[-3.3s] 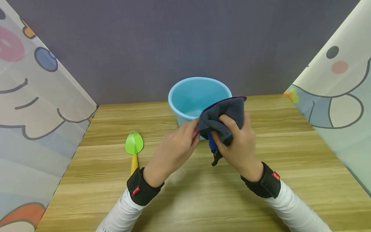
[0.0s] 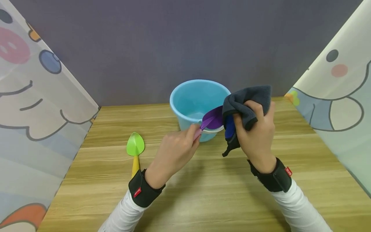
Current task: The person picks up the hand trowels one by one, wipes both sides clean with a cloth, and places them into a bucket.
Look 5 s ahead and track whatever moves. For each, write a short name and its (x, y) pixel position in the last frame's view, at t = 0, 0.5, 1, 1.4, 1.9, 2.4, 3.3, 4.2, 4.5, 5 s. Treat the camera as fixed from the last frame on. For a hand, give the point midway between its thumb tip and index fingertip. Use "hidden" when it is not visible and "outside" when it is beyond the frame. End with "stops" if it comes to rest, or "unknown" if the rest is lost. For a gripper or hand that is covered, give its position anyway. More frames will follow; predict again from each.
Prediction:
purple trowel with pink handle: (209, 121) (208, 120) (206, 116) (201, 99) (211, 102) (207, 119) (197, 115) stops
dark gray and blue cloth: (245, 110) (245, 109) (248, 107) (250, 108) (244, 115) (241, 118) (233, 119) (224, 121) stops
left hand: (198, 134) (197, 135) (194, 127) (187, 105) (194, 103) (197, 109) (197, 102) (130, 155) (132, 166) (131, 159)
right hand: (243, 107) (244, 106) (247, 103) (249, 104) (241, 114) (237, 117) (230, 119) (222, 121) stops

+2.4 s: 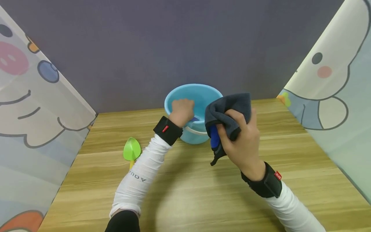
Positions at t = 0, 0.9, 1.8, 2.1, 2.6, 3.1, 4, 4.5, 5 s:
purple trowel with pink handle: (195, 119) (183, 115) stops
green trowel with yellow handle: (132, 157) (132, 157) (132, 157) (129, 153) (132, 150) (123, 130) (163, 104) (193, 98) (195, 99)
dark gray and blue cloth: (227, 118) (220, 120) (212, 121) (212, 121) (213, 121) (212, 121) (208, 118) (206, 116) (203, 118)
left hand: (189, 112) (189, 105) (126, 158) (128, 170) (127, 163) (120, 146) (158, 120) (185, 123) (184, 126)
right hand: (224, 117) (217, 119) (210, 121) (210, 122) (211, 121) (210, 121) (206, 120) (202, 119) (198, 124)

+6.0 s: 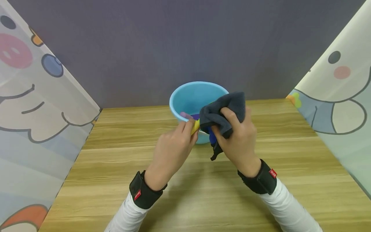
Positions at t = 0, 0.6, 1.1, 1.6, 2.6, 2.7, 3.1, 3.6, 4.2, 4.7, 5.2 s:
green trowel with yellow handle: (197, 125) (200, 118) (198, 117) (190, 111) (181, 105) (181, 105) (186, 108) (202, 104) (205, 103) (207, 103) (216, 100)
dark gray and blue cloth: (222, 116) (235, 110) (239, 108) (239, 107) (237, 110) (236, 111) (223, 117) (208, 124) (210, 123) stops
left hand: (195, 129) (192, 128) (189, 125) (180, 119) (172, 113) (172, 113) (175, 115) (183, 121) (184, 121) (188, 124) (189, 127)
right hand: (219, 115) (233, 107) (238, 104) (237, 103) (234, 108) (232, 110) (220, 119) (204, 129) (207, 128) (209, 127) (210, 124)

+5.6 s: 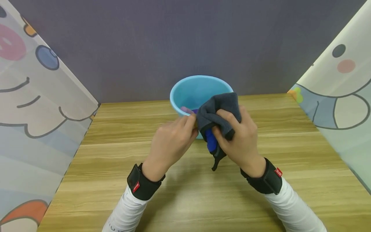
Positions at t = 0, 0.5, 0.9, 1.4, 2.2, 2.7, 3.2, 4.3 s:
green trowel with yellow handle: (210, 108) (197, 123) (207, 120) (205, 117) (201, 113) (195, 107) (188, 100) (200, 120)
dark gray and blue cloth: (219, 119) (222, 117) (234, 111) (242, 105) (247, 102) (252, 100) (243, 105) (224, 113)
left hand: (192, 124) (193, 122) (194, 123) (191, 119) (188, 116) (185, 112) (180, 108) (197, 125)
right hand: (216, 117) (221, 113) (235, 101) (244, 95) (251, 90) (255, 90) (243, 100) (224, 110)

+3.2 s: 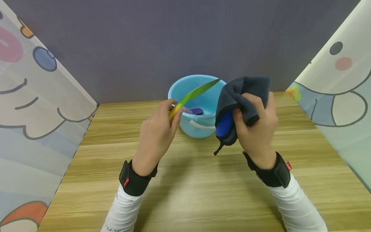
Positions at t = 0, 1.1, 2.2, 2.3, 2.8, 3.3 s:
green trowel with yellow handle: (185, 100) (198, 119) (201, 113) (200, 112) (191, 102) (197, 97)
dark gray and blue cloth: (240, 104) (222, 113) (244, 100) (245, 99) stops
left hand: (178, 107) (195, 124) (191, 123) (190, 121) (181, 112) (186, 99)
right hand: (240, 99) (222, 110) (244, 94) (246, 93) stops

